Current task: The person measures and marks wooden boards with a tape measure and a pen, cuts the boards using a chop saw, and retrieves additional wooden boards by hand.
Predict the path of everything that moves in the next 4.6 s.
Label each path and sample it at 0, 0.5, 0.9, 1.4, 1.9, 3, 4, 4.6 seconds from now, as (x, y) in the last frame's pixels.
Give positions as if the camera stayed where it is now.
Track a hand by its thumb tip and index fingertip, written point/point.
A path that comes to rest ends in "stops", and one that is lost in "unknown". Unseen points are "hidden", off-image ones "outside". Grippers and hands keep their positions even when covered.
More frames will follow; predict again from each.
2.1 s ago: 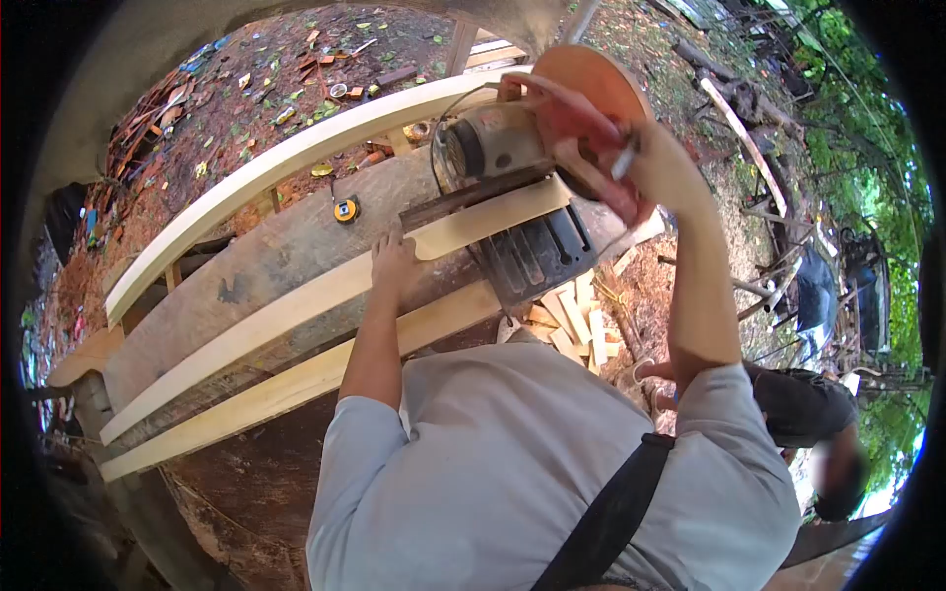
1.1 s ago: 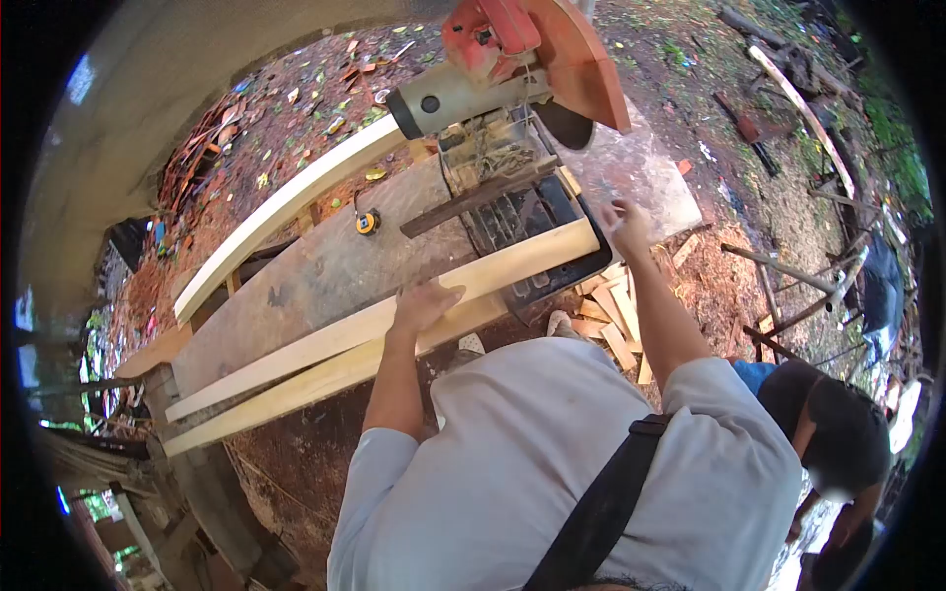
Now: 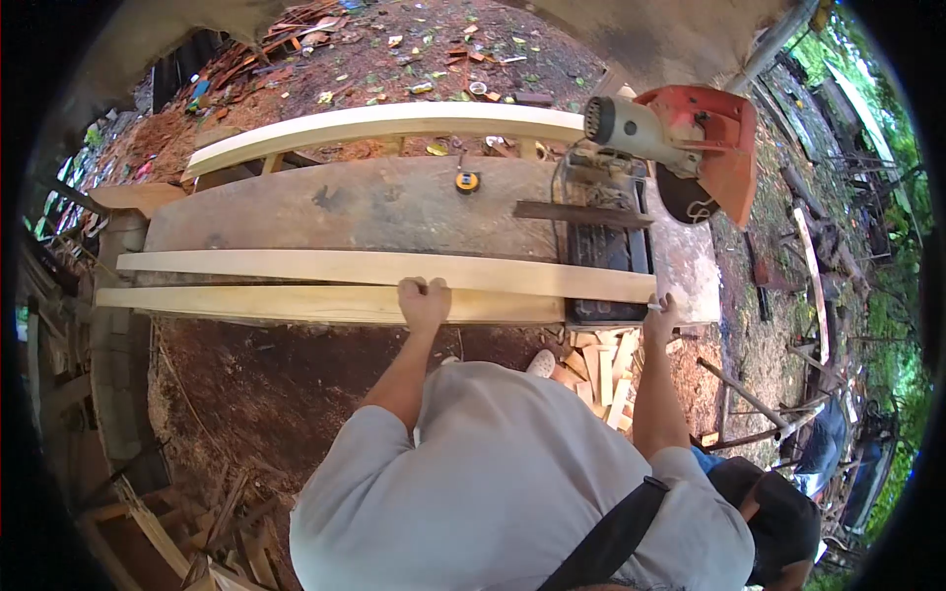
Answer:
long pale wooden board: (387, 267) (318, 293) (329, 330) (250, 321) (192, 304) (521, 380) (395, 299) (388, 266)
left hand: (432, 280)/(424, 288) (291, 292)/(301, 289) (252, 317)/(272, 302) (182, 330)/(207, 296) (126, 294)/(137, 260) (454, 411)/(409, 393) (367, 263)/(353, 265) (403, 256)/(379, 256)
right hand: (655, 298)/(663, 297) (684, 322)/(674, 320) (704, 388)/(695, 379) (617, 412)/(614, 414) (631, 381)/(626, 386) (842, 365)/(832, 348) (689, 336)/(684, 329) (556, 292)/(547, 303)

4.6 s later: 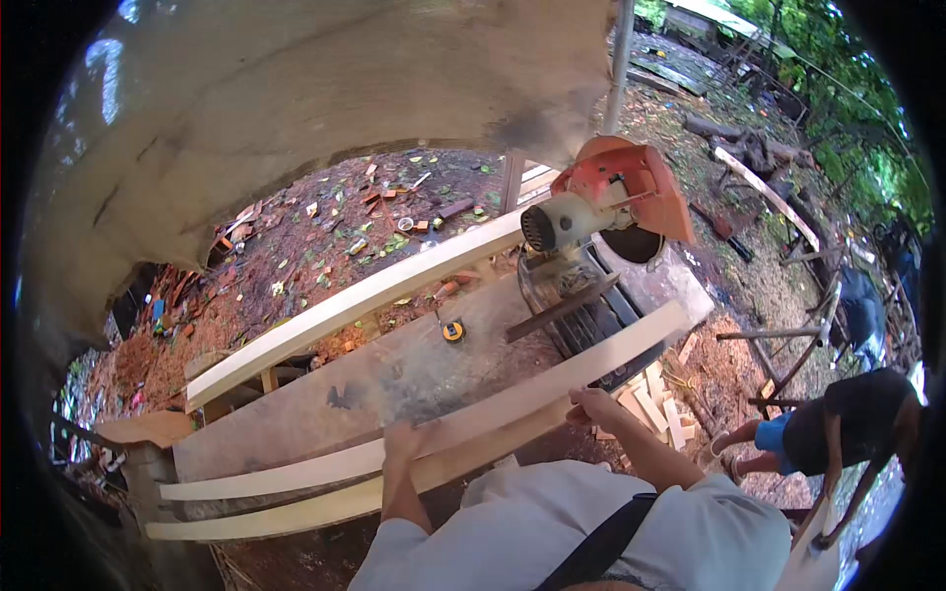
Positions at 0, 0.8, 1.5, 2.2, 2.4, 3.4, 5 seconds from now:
long pale wooden board: (429, 437) (383, 432) stops
yellow and black tape measure: (452, 331) (453, 331) (527, 426) (577, 413) (606, 411) (587, 441) (419, 474)
left hand: (436, 423)/(414, 430) (467, 346)/(452, 338) (540, 431)/(526, 419) (346, 520)/(342, 514) (385, 491)/(385, 486) (249, 506)/(251, 507) (253, 493)/(255, 488)
right hand: (576, 386)/(573, 397) (556, 436)/(559, 432) (524, 415)/(510, 412) (572, 413)/(570, 410) (598, 408)/(601, 405) (607, 403)/(615, 398) (400, 475)/(407, 473)

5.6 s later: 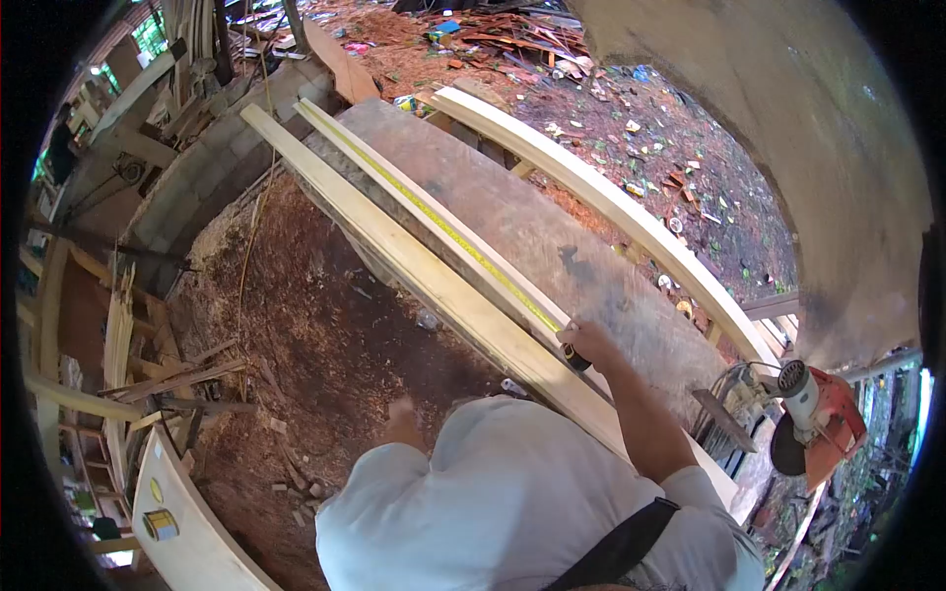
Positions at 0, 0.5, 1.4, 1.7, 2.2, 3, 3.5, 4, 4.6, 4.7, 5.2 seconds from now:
long pale wooden board: (495, 266) (495, 266) (620, 397) stops
yellow and black tape measure: (575, 356) (613, 421) (716, 515) (729, 509) (732, 502) stops
silver-white pen: hidden (610, 414) (715, 491) (734, 505) (738, 496) (742, 504) (744, 503) (717, 515) hidden hidden hidden
left hand: (409, 388)/(407, 394) (396, 370)/(392, 371) (676, 427)/(675, 413) (680, 450)/(681, 439) (674, 467)/(666, 458) (677, 471)/(674, 461) (673, 468)/(661, 461) (624, 393)/(625, 379) (639, 394)/(625, 374) stops
right hand: (561, 337)/(565, 341) (600, 425)/(607, 408) (713, 518)/(715, 511) (728, 510)/(730, 505) (732, 499)/(733, 496) (741, 501)/(740, 499) (743, 500)/(742, 498) (718, 514)/(722, 511) (695, 526)/(707, 521) stops

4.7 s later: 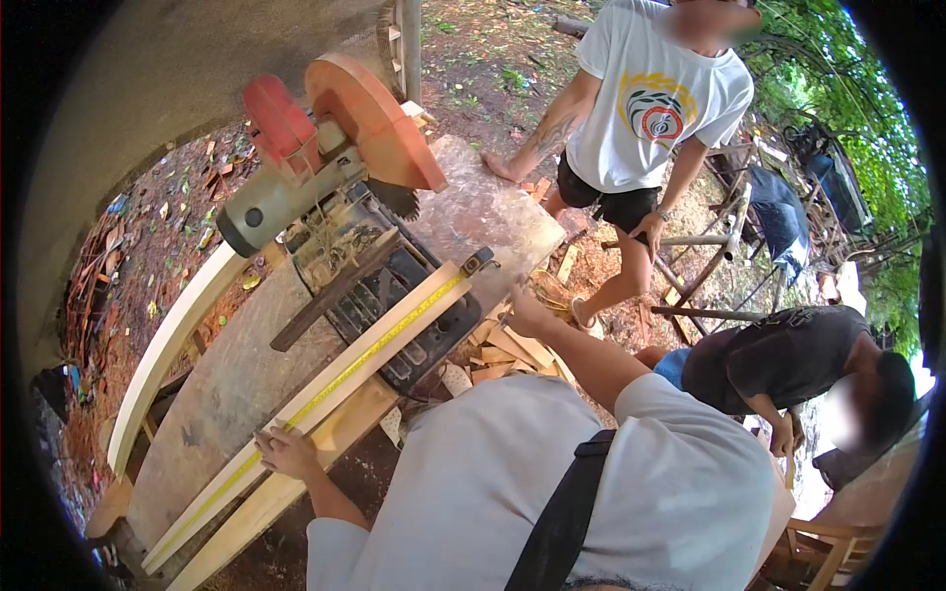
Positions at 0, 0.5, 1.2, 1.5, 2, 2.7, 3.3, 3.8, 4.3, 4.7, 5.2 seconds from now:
silver-white pen: hidden hidden hidden hidden hidden hidden (393, 329) (361, 311) (351, 317) stops
left hand: (279, 427)/(261, 431) (273, 432)/(265, 432) (272, 432)/(269, 434) (271, 433)/(276, 435) (272, 431)/(275, 432) (276, 431)/(262, 432) (276, 430)/(274, 433) (281, 428)/(279, 428) stops
right hand: (505, 314)/(511, 288) (497, 312)/(508, 288) (498, 312)/(510, 287) (499, 315)/(509, 291) (499, 314)/(510, 288) (496, 321)/(512, 310) (382, 349)/(380, 349) (347, 347)/(348, 346) stops

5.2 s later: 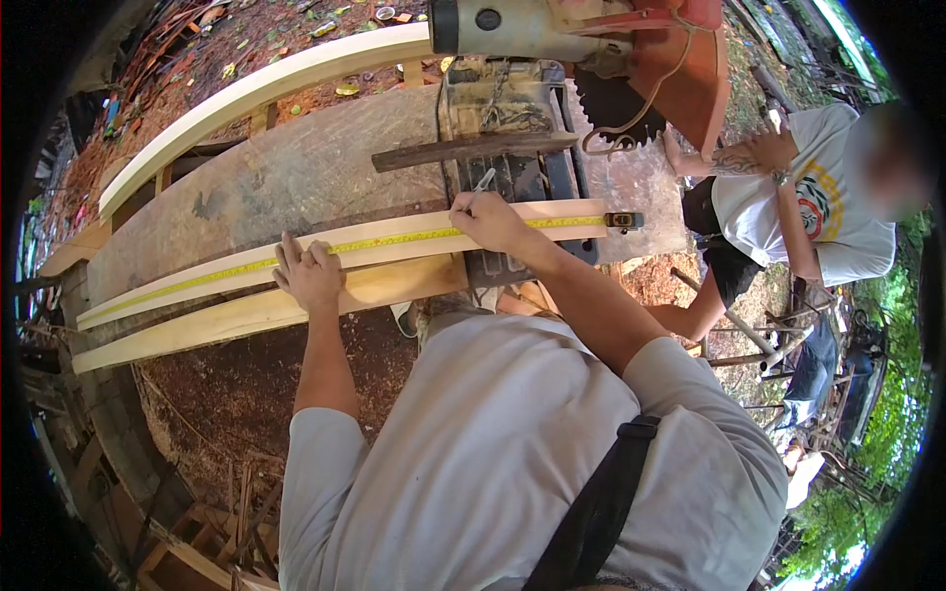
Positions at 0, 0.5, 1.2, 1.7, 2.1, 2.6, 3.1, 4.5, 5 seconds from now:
yellow and black tape measure: (624, 220) (624, 220) (624, 220) (624, 220) (624, 220) (624, 220) (624, 220) (462, 260) (455, 281)
silver-white pen: (483, 183) (481, 185) (483, 181) (481, 185) (496, 185) (492, 186) (507, 199) (456, 247) (447, 271)
left hand: (324, 252)/(316, 244) (322, 253)/(316, 246) (321, 252)/(316, 245) (321, 250)/(315, 243) (321, 250)/(318, 246) (320, 248)/(318, 243) (319, 246)/(316, 242) (317, 245)/(309, 240) (172, 289)/(181, 295)
right hand: (456, 214)/(458, 218) (456, 213)/(457, 214) (456, 211)/(458, 213) (456, 213)/(457, 216) (458, 212)/(459, 213) (457, 216)/(458, 216) (462, 207)/(458, 206) (462, 255)/(464, 250) (440, 285)/(444, 284)

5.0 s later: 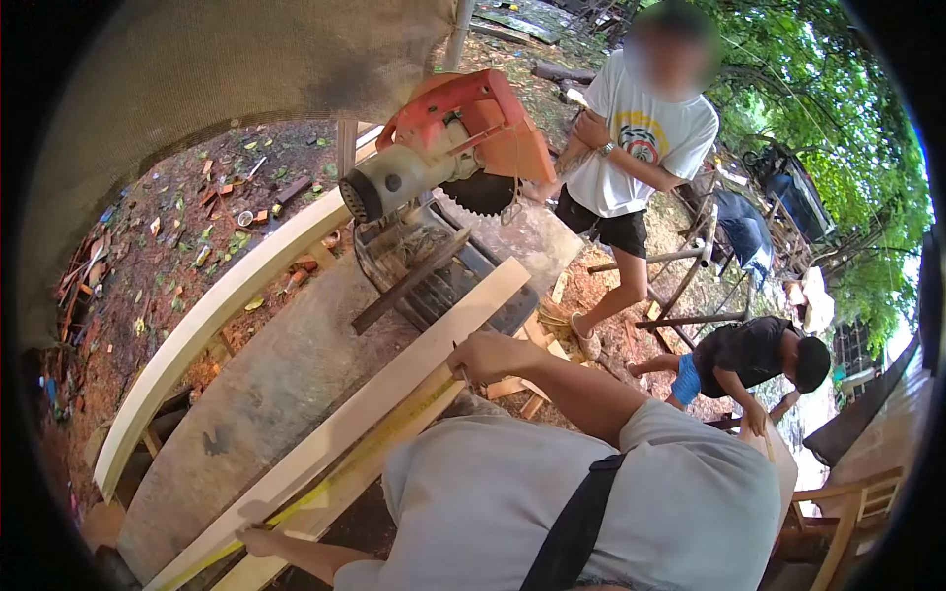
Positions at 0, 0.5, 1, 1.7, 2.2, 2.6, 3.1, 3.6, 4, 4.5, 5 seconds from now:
yellow and black tape measure: (464, 369) (458, 400) (479, 387) (437, 394) (326, 384) (276, 410) stops
silver-white pen: (460, 359) (460, 403) (480, 396) (453, 399) (499, 209) (466, 155) (441, 115) (424, 90) stops
left hand: (229, 527)/(240, 529) (205, 539)/(204, 526) (220, 458)/(222, 440) (416, 374)/(450, 377) (339, 383)/(335, 384) (293, 414)/(276, 412) (287, 402)/(280, 421) (286, 407)/(281, 419) (277, 412)/(266, 417) (280, 412)/(275, 423) (283, 411)/(282, 424)
right hand: (463, 370)/(463, 370) (454, 407)/(456, 401) (477, 391)/(477, 387) (438, 389)/(434, 377) (443, 168)/(446, 126) (438, 66)/(444, 53) (430, 102)/(447, 85) (428, 100)/(442, 82) stops

